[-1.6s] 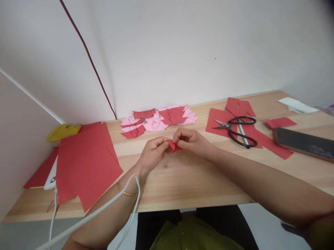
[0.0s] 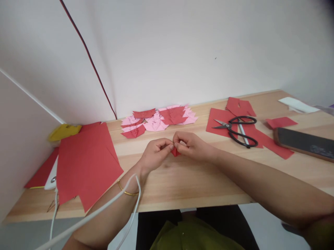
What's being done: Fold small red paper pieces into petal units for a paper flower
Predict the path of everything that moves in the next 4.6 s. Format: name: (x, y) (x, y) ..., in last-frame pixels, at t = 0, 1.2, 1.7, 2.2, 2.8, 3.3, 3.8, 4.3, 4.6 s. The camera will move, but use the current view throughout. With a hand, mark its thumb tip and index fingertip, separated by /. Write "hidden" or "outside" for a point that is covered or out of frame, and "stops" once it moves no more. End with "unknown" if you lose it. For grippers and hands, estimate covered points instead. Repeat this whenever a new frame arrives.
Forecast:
small folded red paper piece: (175, 151) (175, 150) (172, 145) (172, 149) (175, 147) (171, 143) stops
left hand: (175, 146)/(176, 151) (172, 147)/(172, 151) (170, 141)/(168, 144) (170, 144)/(171, 145) (174, 146)/(175, 145) (171, 142)/(171, 141) (170, 143)/(172, 141) (173, 143)/(172, 142) (172, 144)/(172, 144)
right hand: (177, 146)/(180, 148) (177, 146)/(178, 148) (175, 146)/(173, 142) (174, 146)/(174, 145) (173, 142)/(176, 143) (174, 140)/(174, 139) (174, 140)/(173, 142) (174, 141)/(175, 143) (174, 143)/(175, 144)

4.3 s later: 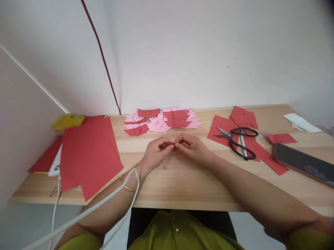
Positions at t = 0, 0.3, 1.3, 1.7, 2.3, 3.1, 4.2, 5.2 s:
small folded red paper piece: (173, 146) (173, 147) (173, 147) (173, 147) (173, 150) (175, 152) stops
left hand: (175, 147)/(174, 146) (174, 147)/(173, 148) (168, 149)/(174, 148) (174, 147)/(173, 150) (173, 147)/(173, 149) (175, 148)/(174, 151) (174, 147)/(173, 152) (173, 150)/(172, 154)

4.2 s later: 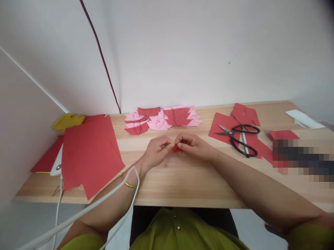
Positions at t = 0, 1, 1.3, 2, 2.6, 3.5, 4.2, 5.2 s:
small folded red paper piece: (176, 148) (177, 150) (176, 152) (175, 148) (176, 144) (175, 141) (173, 137) (175, 140)
left hand: (175, 145)/(174, 150) (173, 148)/(173, 152) (176, 147)/(171, 151) (174, 145)/(174, 147) (173, 142)/(176, 142) (175, 145)/(170, 134) (171, 141)/(166, 132) (168, 139)/(163, 130)
right hand: (178, 146)/(177, 148) (179, 148)/(179, 149) (178, 148)/(180, 150) (176, 145)/(178, 147) (180, 140)/(179, 143) (176, 145)/(174, 143) (184, 132)/(184, 130) (175, 147)/(172, 145)

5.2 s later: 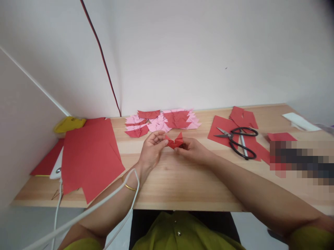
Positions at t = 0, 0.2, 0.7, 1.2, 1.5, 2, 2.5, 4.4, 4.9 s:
small folded red paper piece: (175, 142) (174, 143) (174, 142) (173, 142) (172, 138) (172, 139) (170, 141) (162, 138) (163, 138)
left hand: (168, 142)/(163, 133) (167, 140)/(162, 133) (172, 144)/(173, 144) (169, 140)/(168, 142) (166, 138)/(165, 137) (170, 142)/(166, 136) (171, 142)/(168, 143) (164, 139)/(160, 141) (165, 140)/(160, 142)
right hand: (175, 149)/(172, 147) (175, 151)/(171, 150) (175, 150)/(170, 148) (177, 143)/(173, 146) (179, 138)/(179, 143) (178, 139)/(179, 145) (176, 144)/(170, 146) (234, 140)/(250, 147) (250, 141)/(246, 145)

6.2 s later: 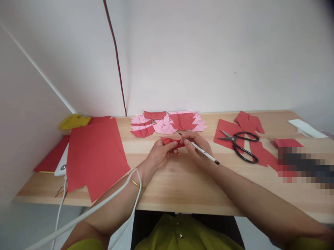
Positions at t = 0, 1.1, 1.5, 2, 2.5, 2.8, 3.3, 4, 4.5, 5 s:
left hand: (179, 144)/(179, 142) (179, 145)/(177, 147) stops
right hand: (187, 142)/(184, 137) (180, 145)/(180, 145) stops

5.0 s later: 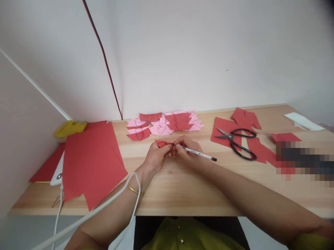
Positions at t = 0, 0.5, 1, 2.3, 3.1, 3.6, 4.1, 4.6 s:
small folded red paper piece: (165, 144) (168, 142) (164, 137) (172, 141) (172, 138) (168, 137) (172, 142) (155, 124)
white pen with black tip: (195, 152) (198, 152) (183, 171) (181, 175) stops
left hand: (174, 147)/(173, 150) (170, 143)/(168, 145) (165, 139)/(160, 142) (168, 140)/(167, 139) (164, 137)/(163, 139) (162, 135)/(162, 138) (165, 137)/(166, 141) (166, 140)/(168, 144)
right hand: (176, 146)/(175, 147) (182, 142)/(179, 139) (173, 164)/(168, 165) (180, 140)/(177, 137) (183, 136)/(183, 136) (189, 130)/(188, 130) (181, 139)/(178, 141) (163, 121)/(163, 123)

